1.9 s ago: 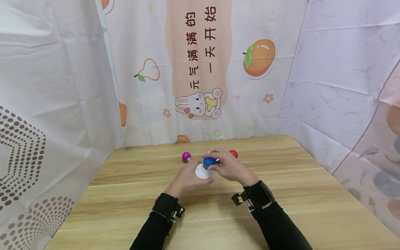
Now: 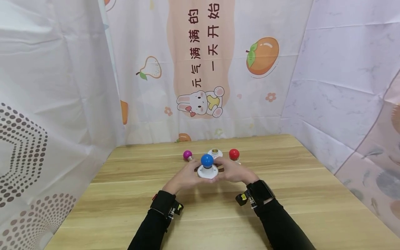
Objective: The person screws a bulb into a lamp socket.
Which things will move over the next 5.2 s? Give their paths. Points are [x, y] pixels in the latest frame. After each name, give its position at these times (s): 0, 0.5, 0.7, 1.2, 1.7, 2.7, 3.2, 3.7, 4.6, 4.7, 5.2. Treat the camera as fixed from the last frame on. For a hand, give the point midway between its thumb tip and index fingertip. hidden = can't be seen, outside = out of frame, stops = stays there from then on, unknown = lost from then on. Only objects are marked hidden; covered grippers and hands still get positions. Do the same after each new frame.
blue light bulb: [207, 161] [205, 168] [205, 170] [205, 173] [205, 175] [190, 172] [183, 169] [175, 167] [169, 166] stops
white round lamp socket: [208, 172] [206, 179] [206, 180] [206, 183] [206, 184] [193, 180] [186, 177] [178, 175] [172, 175] stops
left hand: [215, 172] [211, 182] [211, 185] [212, 188] [209, 190] [196, 184] [189, 182] [180, 181] [174, 180] stops
right hand: [211, 174] [209, 181] [209, 183] [211, 187] [212, 188] [215, 169] [215, 155] [213, 154] [214, 157] [215, 158] [215, 163]

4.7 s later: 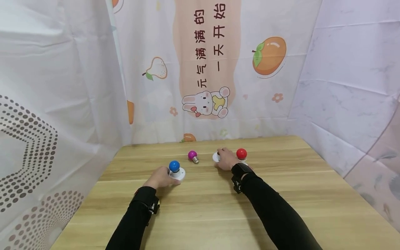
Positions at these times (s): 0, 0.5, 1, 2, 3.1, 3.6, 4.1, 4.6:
white round lamp socket: [216, 157] [217, 161] [217, 166] [219, 171] [216, 172] [213, 176] [211, 179] [209, 176]
left hand: [178, 180] [177, 179] [173, 178] [172, 179] [213, 176] [218, 178] stops
right hand: [220, 159] [220, 164] [220, 168] [222, 173] [220, 173] [216, 178] stops

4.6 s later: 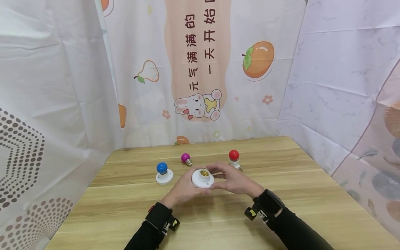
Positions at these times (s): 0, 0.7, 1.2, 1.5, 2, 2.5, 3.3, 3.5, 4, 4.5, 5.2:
white round lamp socket: [202, 178] [200, 175] [199, 174] [198, 174] [196, 174] [195, 173] [196, 174] [196, 174] [197, 175] stops
purple light bulb: [186, 159] [186, 159] [186, 159] [186, 159] [186, 159] [183, 159] hidden hidden hidden [204, 164] [210, 165]
left hand: [211, 181] [207, 177] [207, 176] [206, 176] [204, 175] [203, 175] [205, 176] [205, 176] [206, 177] [207, 178] [207, 180]
right hand: [210, 179] [213, 172] [206, 163] [201, 160] [194, 158] [186, 159] [192, 164] [195, 166] [204, 170] [206, 169] [211, 166]

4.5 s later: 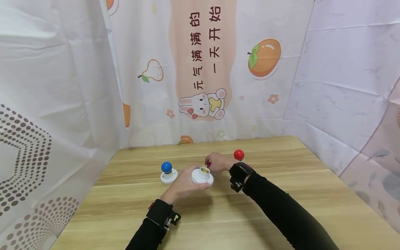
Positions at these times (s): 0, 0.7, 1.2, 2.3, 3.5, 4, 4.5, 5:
purple light bulb: [209, 164] [215, 165] [218, 166] [223, 160] [216, 167] stops
right hand: [210, 169] [216, 166] [218, 166] [225, 161] [218, 169] stops

